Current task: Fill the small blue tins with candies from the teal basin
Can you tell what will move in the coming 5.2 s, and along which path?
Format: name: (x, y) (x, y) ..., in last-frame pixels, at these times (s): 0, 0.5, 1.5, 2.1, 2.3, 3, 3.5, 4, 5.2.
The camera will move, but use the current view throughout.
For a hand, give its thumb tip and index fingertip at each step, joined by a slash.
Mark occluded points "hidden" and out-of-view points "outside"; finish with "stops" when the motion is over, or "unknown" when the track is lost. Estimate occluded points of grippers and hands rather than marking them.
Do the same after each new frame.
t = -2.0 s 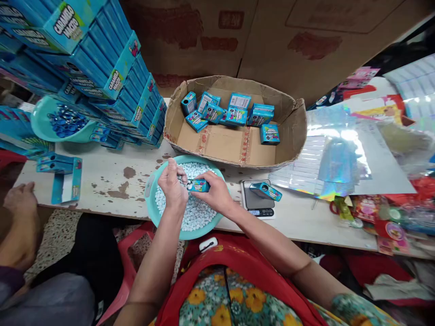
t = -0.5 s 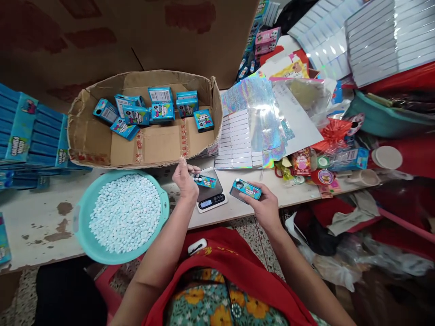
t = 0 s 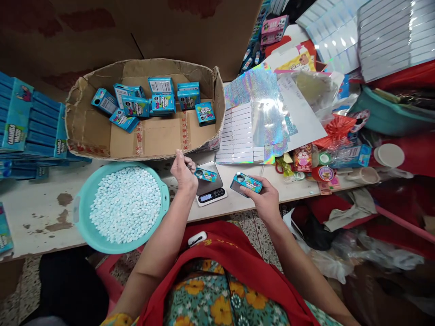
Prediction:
small blue candy tin: (206, 176) (206, 176) (208, 178) (101, 184) (23, 213) (55, 209) stops
small blue candy tin: (247, 185) (246, 186) (239, 187) (213, 176) (196, 175) (170, 184) (124, 205) (118, 208) (205, 178)
small blue candy tin: (137, 107) (137, 107) (137, 107) (137, 107) (137, 107) (137, 107) (137, 107) (137, 107) (130, 115)
left hand: (178, 151)/(186, 163) (171, 182)/(169, 181) (201, 179)/(200, 180) (87, 201)/(86, 196) (17, 221)/(16, 225) (134, 188)/(134, 188) (35, 206)/(53, 211) outside/(41, 218) (114, 112)/(106, 103)
right hand: (242, 189)/(248, 178) (241, 191)/(248, 181) (235, 192)/(240, 181) (204, 183)/(211, 171) (185, 184)/(193, 170) (148, 196)/(155, 182) (100, 220)/(95, 209) (92, 223)/(89, 211) (190, 179)/(195, 162)

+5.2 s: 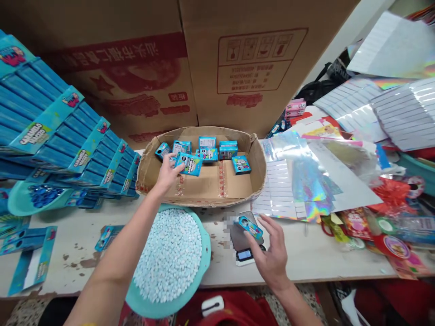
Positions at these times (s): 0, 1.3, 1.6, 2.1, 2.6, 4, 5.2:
small blue candy tin: (188, 164) (191, 245) (171, 247) (172, 243) (171, 243) (179, 242) (167, 248)
left hand: (184, 165)/(178, 157) (150, 232)/(153, 234) (126, 241)/(133, 242) (117, 233)/(129, 241) (123, 232)/(132, 240) (160, 221)/(161, 219) (121, 237)/(129, 240)
right hand: (251, 235)/(260, 220) (182, 260)/(185, 244) (160, 263)/(160, 248) (154, 259)/(157, 244) (151, 258)/(157, 241) (172, 253)/(173, 239) (153, 265)/(156, 247)

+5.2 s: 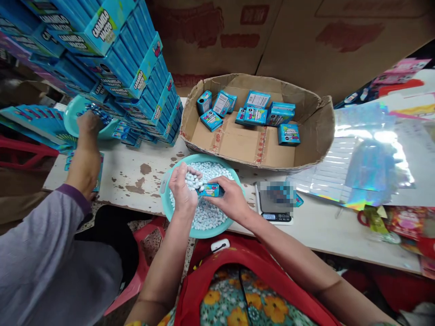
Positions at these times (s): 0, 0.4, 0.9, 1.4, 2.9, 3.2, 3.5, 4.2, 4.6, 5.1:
small blue candy tin: (210, 190) (209, 189) (208, 190) (241, 208) (228, 193) (230, 195) (255, 196) (294, 194) stops
small blue candy tin: (289, 134) (289, 134) (289, 134) (289, 134) (289, 134) (289, 134) (289, 134) (294, 133) (314, 132) (408, 214)
left hand: (184, 166)/(187, 171) (186, 166)/(189, 175) (188, 164)/(191, 174) (191, 175)/(192, 179) (207, 166)/(212, 178) (215, 165)/(217, 177) (210, 166)/(210, 176) (298, 148)/(307, 125) (332, 146)/(331, 121) (296, 166)/(284, 155)
right hand: (204, 198)/(208, 185) (204, 197)/(208, 185) (205, 195)/(207, 185) (238, 218)/(242, 202) (226, 199)/(227, 187) (228, 201)/(230, 188) (257, 205)/(260, 191) (330, 225)/(342, 214) (377, 202)/(424, 187) (398, 214)/(427, 210)

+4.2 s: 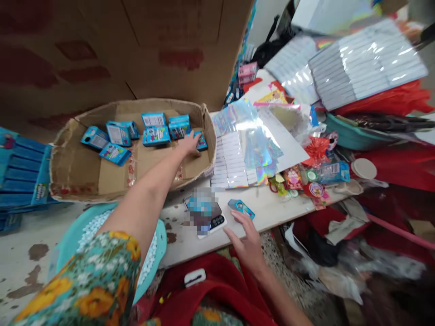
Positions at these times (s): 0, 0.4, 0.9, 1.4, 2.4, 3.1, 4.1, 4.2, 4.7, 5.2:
small blue candy tin: (200, 208) (200, 208) (200, 208) (193, 204) (125, 260) (129, 242) (3, 280) stops
small blue candy tin: (198, 141) (194, 145) (258, 200) (226, 210) (169, 234) (169, 234) (147, 237) (132, 243) (100, 269) (77, 282)
left hand: (203, 156)/(202, 133) (200, 157)/(197, 134) (159, 200)/(160, 185) (193, 212)/(192, 200) (68, 258)/(94, 250) (68, 265)/(78, 241) (106, 234)/(106, 229) (122, 225)/(120, 224) (66, 256)/(80, 252) (12, 273)/(30, 277)
right hand: (228, 228)/(232, 213) (233, 201)/(248, 179) (248, 207)/(263, 193) (219, 215)/(229, 205) (108, 275)/(120, 254) (103, 272)/(116, 250) (150, 241)/(163, 221) (133, 250)/(148, 228) (106, 272)/(111, 253) (84, 286)/(85, 267)

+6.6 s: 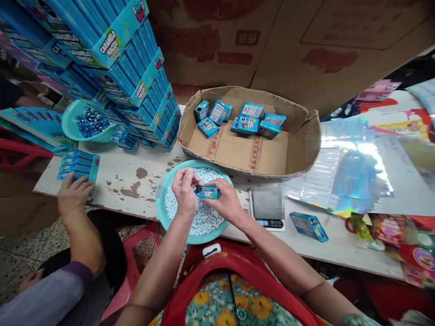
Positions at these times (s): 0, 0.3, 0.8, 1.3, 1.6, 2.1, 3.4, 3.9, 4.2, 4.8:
small blue candy tin: (207, 192) (213, 189) (224, 189) (205, 190) (207, 191) (206, 192) (267, 197) (275, 198) stops
small blue candy tin: (247, 125) (247, 125) (247, 125) (247, 125) (247, 125) (247, 125) (247, 125) (251, 119) (252, 148) (213, 188)
left hand: (192, 168)/(194, 173) (183, 165)/(187, 168) (201, 177)/(199, 184) (182, 169)/(185, 176) (181, 166)/(188, 174) (185, 167)/(190, 177) (267, 179)/(265, 171) (258, 118)/(252, 116) (255, 140)/(256, 143) (217, 194)/(204, 180)
right hand: (203, 196)/(204, 185) (209, 195)/(212, 184) (221, 194)/(224, 184) (201, 198)/(202, 187) (202, 197)/(204, 187) (203, 197)/(204, 187) (274, 199)/(278, 190) (283, 202)/(297, 193) (302, 193)/(342, 175) (223, 208)/(239, 174)

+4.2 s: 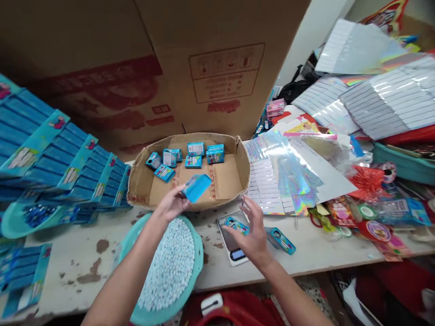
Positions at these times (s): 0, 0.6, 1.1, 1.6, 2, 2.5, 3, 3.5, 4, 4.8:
small blue candy tin: (196, 188) (161, 248) (199, 245) (181, 247) (164, 258) (162, 255) (163, 252) (160, 251) (173, 251) (162, 260)
left hand: (187, 187)/(189, 188) (151, 262)/(137, 250) (146, 254)/(140, 250) unknown
right hand: (227, 228)/(243, 203) (159, 277)/(169, 230) (183, 255)/(186, 233) (164, 266)/(172, 250) (149, 278)/(148, 262) (145, 276)/(147, 258) (145, 270)/(145, 255) (144, 267)/(145, 253) (156, 267)/(159, 248) (148, 273)/(145, 260)

